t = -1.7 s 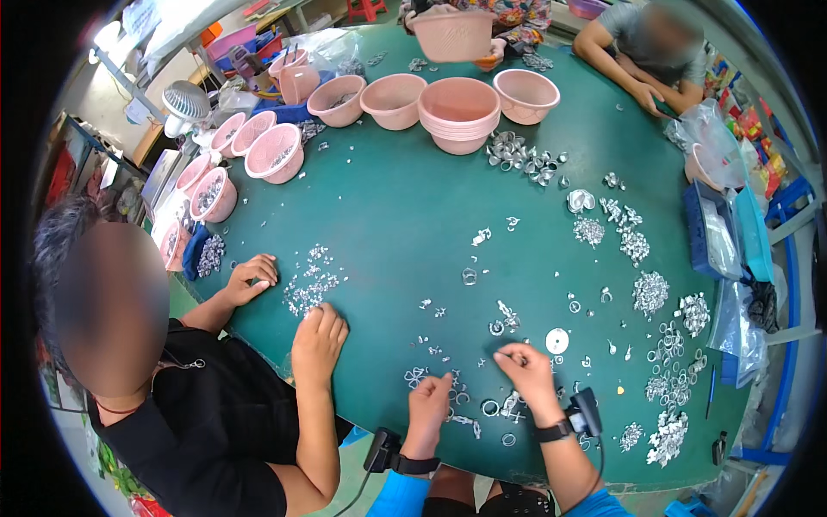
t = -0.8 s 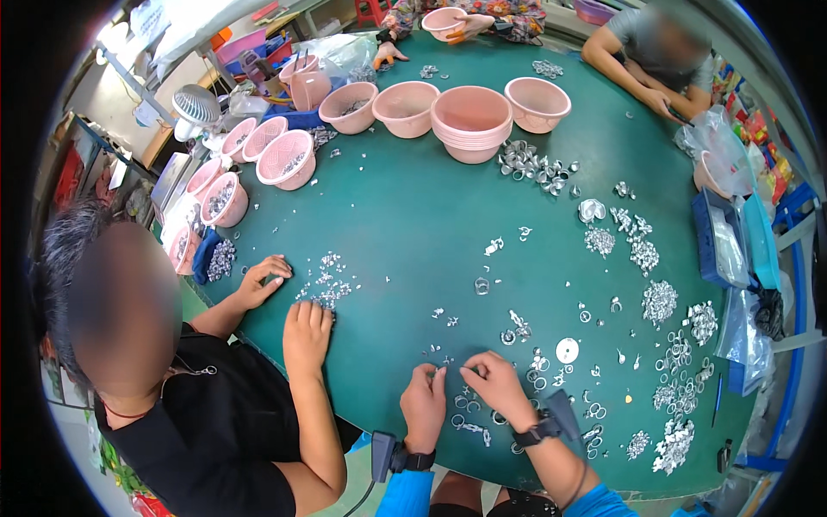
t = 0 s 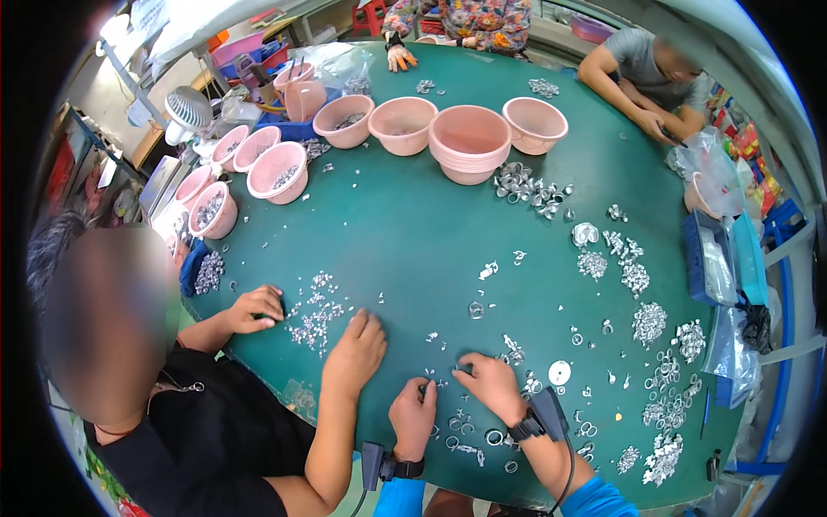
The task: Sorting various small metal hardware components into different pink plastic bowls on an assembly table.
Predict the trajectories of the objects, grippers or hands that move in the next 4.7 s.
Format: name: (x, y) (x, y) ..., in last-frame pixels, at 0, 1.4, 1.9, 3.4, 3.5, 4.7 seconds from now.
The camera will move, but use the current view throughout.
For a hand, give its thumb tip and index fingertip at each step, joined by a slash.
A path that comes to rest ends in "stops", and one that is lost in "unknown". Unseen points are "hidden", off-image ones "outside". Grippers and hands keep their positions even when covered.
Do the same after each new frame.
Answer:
handful of small silver charms: hidden hidden hidden (597, 443) (601, 440) (578, 436)
left hand: (432, 386)/(427, 387) (488, 316)/(478, 315) (491, 352)/(498, 372) (508, 437)/(492, 452) (505, 438)/(489, 453) (564, 414)/(590, 419)
right hand: (459, 373)/(463, 362) (528, 272)/(525, 276) (560, 357)/(557, 372) (612, 432)/(599, 422) (615, 428)/(603, 419) (613, 429)/(594, 417)

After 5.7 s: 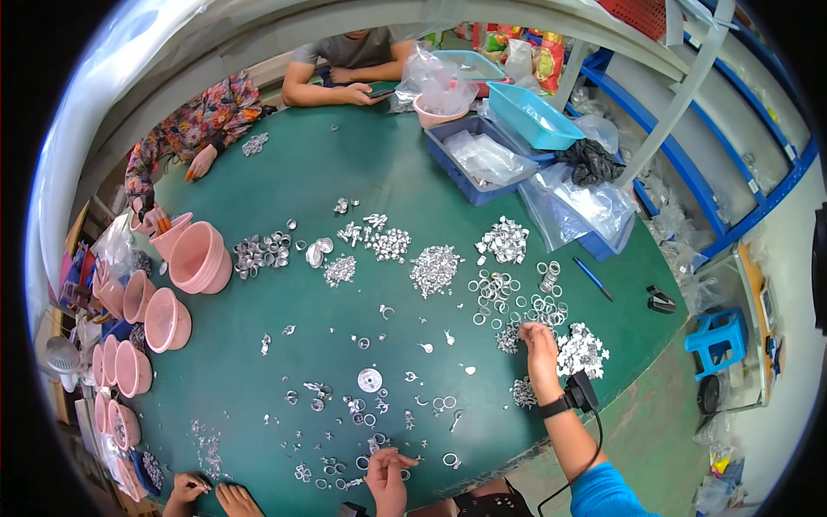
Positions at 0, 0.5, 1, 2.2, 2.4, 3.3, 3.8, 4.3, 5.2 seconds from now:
left hand: (391, 458)/(392, 450) (381, 459)/(375, 450) (385, 441)/(378, 433) (459, 435)/(450, 430) (446, 433)/(438, 428) (459, 421)/(459, 416) (431, 483)/(429, 476) (456, 466)/(448, 453) (402, 466)/(392, 458)
right hand: (535, 328)/(523, 328) (477, 408)/(475, 402) (459, 406)/(459, 399) (478, 406)/(482, 401) (486, 395)/(481, 395) (503, 426)/(504, 429) (476, 438)/(483, 428) (478, 441)/(487, 433) (388, 405)/(394, 410)

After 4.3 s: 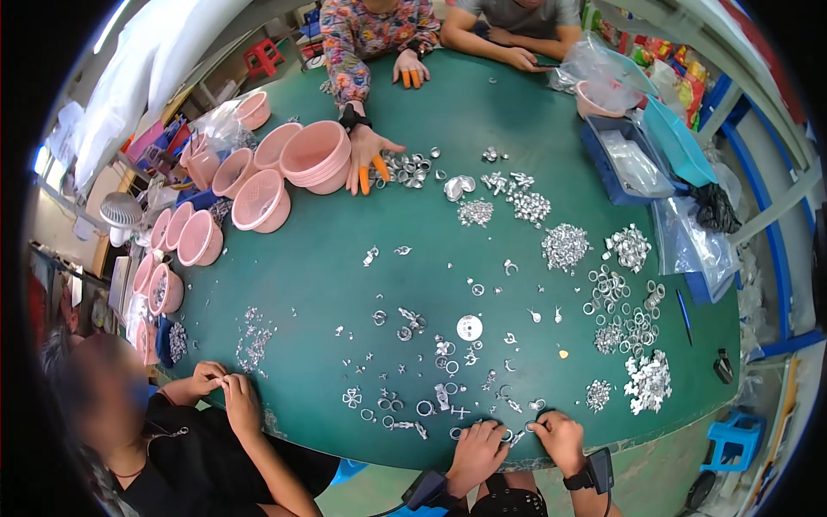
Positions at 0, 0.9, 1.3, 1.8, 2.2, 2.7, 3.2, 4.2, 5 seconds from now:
bunch of silver rings: (532, 427) hidden hidden (452, 390) (436, 414) (460, 423) (483, 430) hidden hidden
left hand: (504, 444)/(504, 428) (464, 425)/(460, 413) (407, 438)/(404, 431) (407, 424)/(399, 412) (387, 420)/(378, 416) (402, 423)/(392, 414) (455, 432)/(450, 422) (423, 415)/(415, 396) (431, 404)/(422, 386)
right hand: (532, 427)/(544, 422) (476, 359)/(478, 367) (473, 342)/(479, 359) (490, 362)/(480, 371) (460, 383)/(459, 402) (515, 349)/(515, 370) (501, 405)/(495, 422) (544, 419)/(551, 414) (522, 400)/(520, 400)

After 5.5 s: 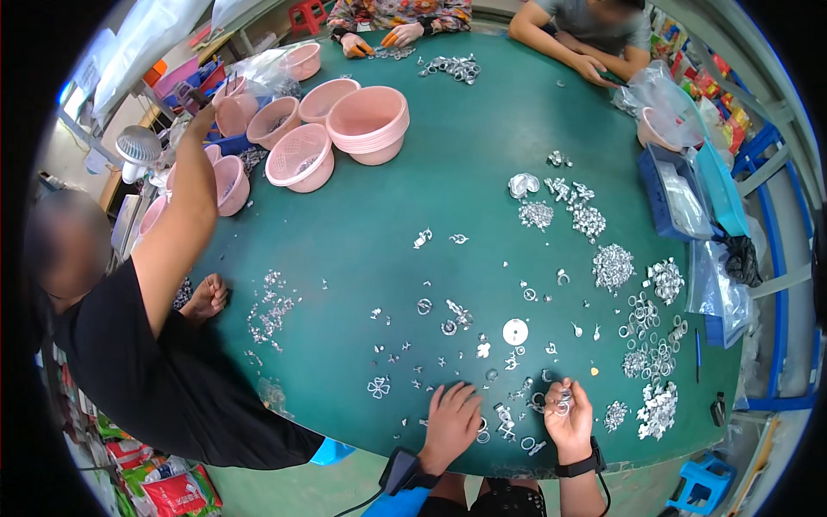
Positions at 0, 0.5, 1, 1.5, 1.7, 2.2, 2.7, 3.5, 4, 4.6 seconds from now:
bunch of silver rings: (563, 403) (519, 373) (480, 247) (461, 172) (459, 177) (463, 173) (448, 152) (427, 123) stops
left hand: (474, 409)/(475, 398) (355, 379)/(349, 368) (331, 365)/(314, 352) (229, 315)/(226, 310) (228, 319)/(225, 315) (307, 353)/(297, 346) (349, 379)/(332, 366) (344, 372)/(330, 358) unknown
right hand: (574, 382)/(562, 381) (540, 353)/(528, 347) (483, 233)/(475, 236) (478, 165)/(462, 167) (478, 171)/(459, 175) (481, 161)/(463, 167) (483, 134)/(468, 135) (584, 365)/(582, 362) (565, 406)/(562, 402) (471, 334)/(467, 321)

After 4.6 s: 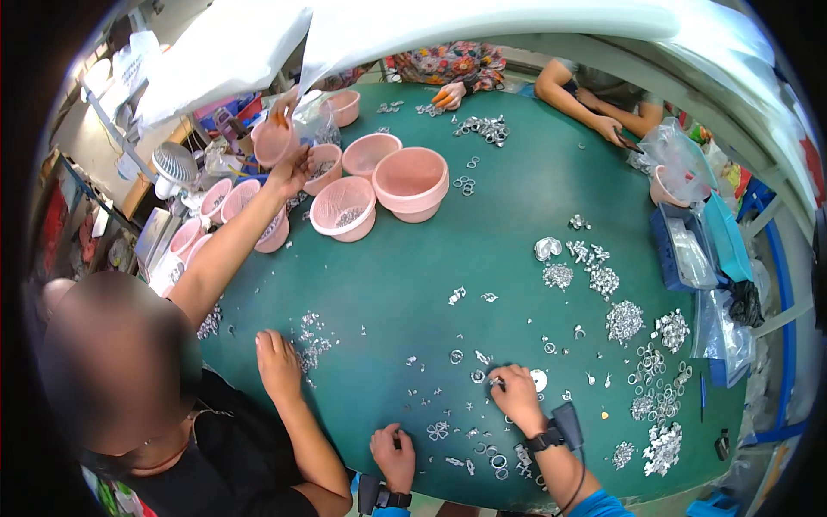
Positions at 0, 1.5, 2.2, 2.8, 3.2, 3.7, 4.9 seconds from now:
small oblong silver piece: hidden hidden (490, 300) (487, 195) stops
left hand: (401, 433)/(399, 426) (463, 438)/(461, 431) (415, 439)/(412, 434) (404, 442)/(397, 435) (408, 438)/(401, 432) (398, 434)/(391, 432) (490, 431)/(494, 426)
right hand: (496, 381)/(493, 370) (500, 378)/(503, 371) (495, 301)/(492, 304) (469, 302)/(465, 297) (568, 405)/(557, 402) (663, 359)/(656, 354) (555, 425)/(559, 414)

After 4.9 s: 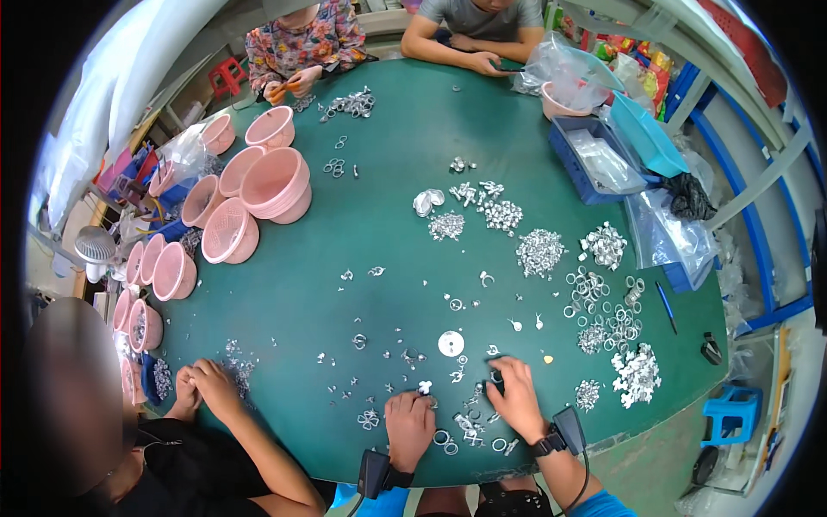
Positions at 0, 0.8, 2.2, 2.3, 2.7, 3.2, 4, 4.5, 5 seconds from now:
left hand: (427, 407)/(428, 401) (454, 387)/(449, 376) (428, 376)/(426, 361) (429, 384)/(431, 374) (385, 395)/(384, 390) (435, 415)/(433, 408) (466, 433)/(461, 419) (392, 433)/(385, 423) (387, 422)/(381, 422)
right hand: (493, 384)/(493, 371) (492, 356)/(492, 343) (494, 409)/(493, 401) (495, 408)/(494, 397) (476, 396)/(473, 386) (488, 390)/(489, 381) (505, 402)/(506, 421) (463, 403)/(462, 399) (440, 433)/(441, 425)

